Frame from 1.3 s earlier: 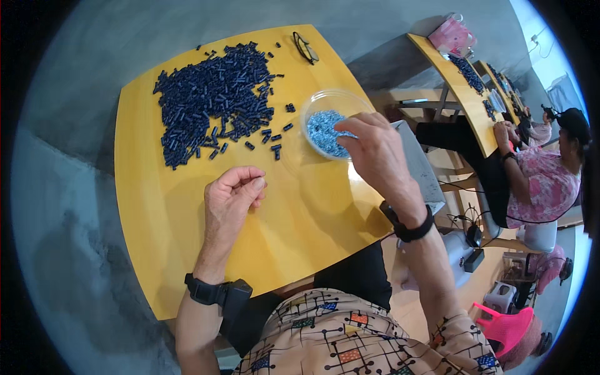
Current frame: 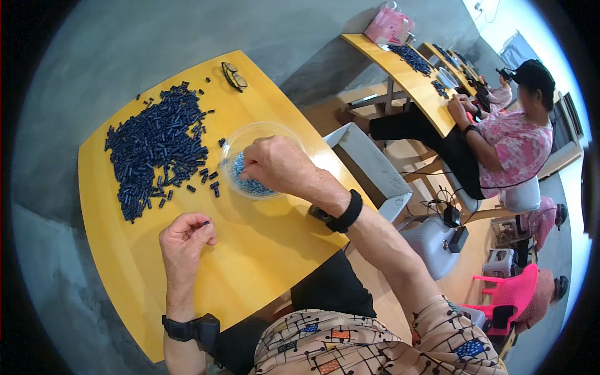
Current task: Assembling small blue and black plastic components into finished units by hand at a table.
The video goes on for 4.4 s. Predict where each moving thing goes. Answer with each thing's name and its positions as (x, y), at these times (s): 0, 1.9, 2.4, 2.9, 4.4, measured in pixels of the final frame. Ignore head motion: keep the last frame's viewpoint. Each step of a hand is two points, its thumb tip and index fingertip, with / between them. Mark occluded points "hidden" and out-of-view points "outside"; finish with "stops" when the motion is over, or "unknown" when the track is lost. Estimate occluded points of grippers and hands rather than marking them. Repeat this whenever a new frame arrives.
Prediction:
dark blue plastic clip half: (205, 223) (200, 216) (201, 216) (193, 211) (215, 236)
small silvery-blue spring: hidden (224, 225) (244, 204) (268, 181) (227, 240)
left hand: (209, 225)/(208, 219) (201, 221)/(201, 207) (202, 221)/(203, 210) (195, 215)/(195, 204) (206, 239)/(209, 227)
right hand: (250, 171)/(253, 165) (230, 223)/(223, 222) (248, 207)/(240, 201) (273, 186)/(270, 179) (233, 237)/(229, 234)

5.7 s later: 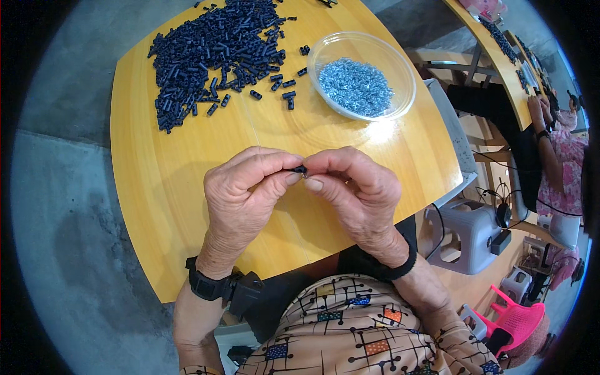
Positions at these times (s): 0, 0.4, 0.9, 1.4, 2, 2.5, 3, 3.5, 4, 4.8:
dark blue plastic clip half: (298, 170) (303, 171) (306, 177) (310, 180) (308, 177) (309, 173) (279, 158) (289, 166) (309, 181) (304, 176)
small silvery-blue spring: (306, 172) (312, 170) (314, 175) (316, 180) hidden hidden hidden hidden hidden (310, 177)
left hand: (295, 174)/(293, 159) (298, 174)/(299, 162) (303, 180)/(304, 167) (307, 182)/(308, 171) (305, 179)/(305, 167) (296, 176)/(302, 166) (280, 165)/(279, 155) (282, 168)/(288, 156) (306, 186)/(310, 171) (300, 178)/(302, 173)
right hand: (308, 180)/(313, 164) (319, 169)/(315, 156) (315, 175)/(312, 161) (326, 167)/(312, 162) (318, 172)/(309, 161) (326, 162)/(302, 160) (323, 175)/(301, 163) (340, 163)/(327, 128) (323, 174)/(308, 130) (328, 173)/(324, 154)

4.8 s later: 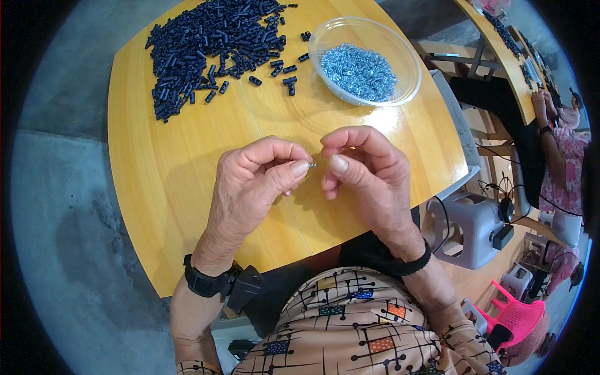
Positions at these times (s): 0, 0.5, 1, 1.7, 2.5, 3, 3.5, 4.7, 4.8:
dark blue plastic clip half: (306, 164) (303, 161) (302, 159) (303, 163) (308, 164) (307, 164) (302, 156) (294, 153) (295, 152)
small silvery-blue spring: (312, 165) (314, 160) (315, 159) (315, 163) (316, 163) (314, 162) (305, 155) (298, 152) hidden
left hand: (302, 165)/(304, 161) (295, 158)/(305, 156) (300, 166)/(305, 147) (306, 171)/(303, 154) (304, 169)/(302, 156) (304, 170)/(302, 156) (298, 165)/(297, 150) (293, 159)/(289, 146) (296, 158)/(291, 147)
right hand: (331, 161)/(326, 141) (322, 163)/(324, 158) (322, 161)/(324, 158) (321, 164)/(325, 162) (319, 162)/(323, 162) (322, 161)/(317, 160) (318, 175)/(310, 155) (323, 173)/(314, 148) (319, 176)/(310, 149)

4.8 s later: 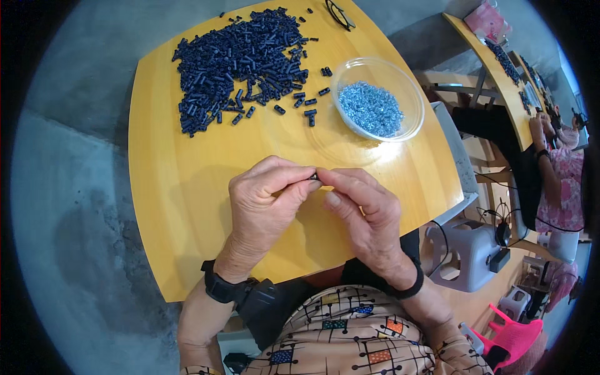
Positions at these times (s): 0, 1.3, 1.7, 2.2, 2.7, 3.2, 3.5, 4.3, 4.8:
dark blue plastic clip half: (312, 176) hidden hidden hidden (235, 124) (280, 156) (287, 160) (289, 163) (290, 163)
small silvery-blue spring: hidden hidden hidden hidden hidden (285, 154) (292, 158) stops
dark blue plastic clip half: (250, 112) hidden hidden hidden hidden (305, 147) (300, 155) stops
left hand: (312, 182)/(309, 171) (206, 125)/(207, 121) (210, 126)/(212, 122) (208, 124)/(212, 122) (233, 131)/(234, 122) (282, 160)/(278, 148) (289, 165)/(283, 152) stops
right hand: (332, 198)/(326, 174) (255, 116)/(252, 106) (249, 106)/(247, 105) (252, 107)/(252, 107) (260, 131)/(260, 121) (312, 146)/(303, 139) (310, 153)/(299, 146) stops

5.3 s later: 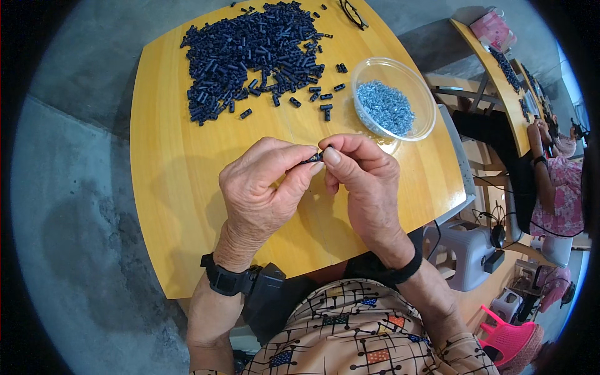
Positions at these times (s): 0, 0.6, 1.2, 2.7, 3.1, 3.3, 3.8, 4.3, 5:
dark blue plastic clip half: (312, 158) (313, 161) (315, 161) (319, 167) stops
dark blue plastic clip half: (324, 153) (327, 158) (329, 158) (329, 164) (326, 166) stops
left hand: (311, 163)/(308, 149) (310, 165)/(309, 154) (311, 165)/(310, 154) (316, 172)/(314, 159) (319, 173)/(314, 162) (318, 174)/(314, 164) (316, 172)/(314, 160) stops
right hand: (330, 152)/(323, 145) (330, 161)/(326, 158) (333, 159)/(329, 156) (336, 164)/(329, 158) (334, 165)/(328, 160) (333, 166)/(328, 163) stops

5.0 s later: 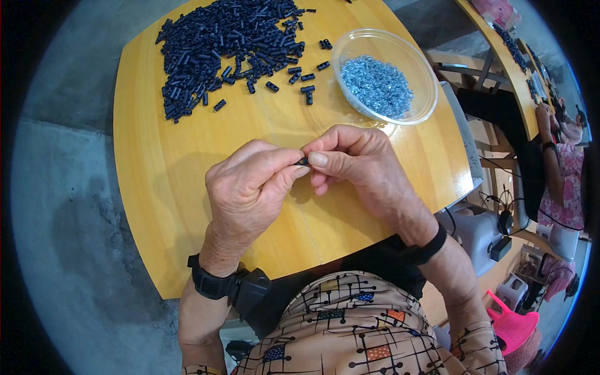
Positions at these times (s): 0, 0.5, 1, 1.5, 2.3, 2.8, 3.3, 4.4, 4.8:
dark blue plastic clip half: (301, 162) (312, 179) (313, 183) (290, 176) (286, 170) (283, 170) (284, 173) hidden hidden
dark blue plastic clip half: (307, 160) (318, 176) (317, 182) (297, 175) (293, 169) (291, 170) (293, 172) hidden hidden
left hand: (295, 164)/(294, 156) (314, 186)/(306, 172) (316, 189)/(306, 175) (296, 177)/(297, 169) (296, 174)/(289, 162) (295, 177)/(288, 163) (295, 177)/(286, 164) (288, 190)/(288, 186) (289, 191)/(284, 188)
right hand: (313, 153)/(307, 156) (319, 171)/(313, 170) (318, 180)/(313, 179) (307, 171)/(298, 157) (322, 177)/(309, 139) (324, 185)/(311, 139) (327, 203)/(322, 140) (320, 205)/(309, 196) (319, 209)/(309, 192)

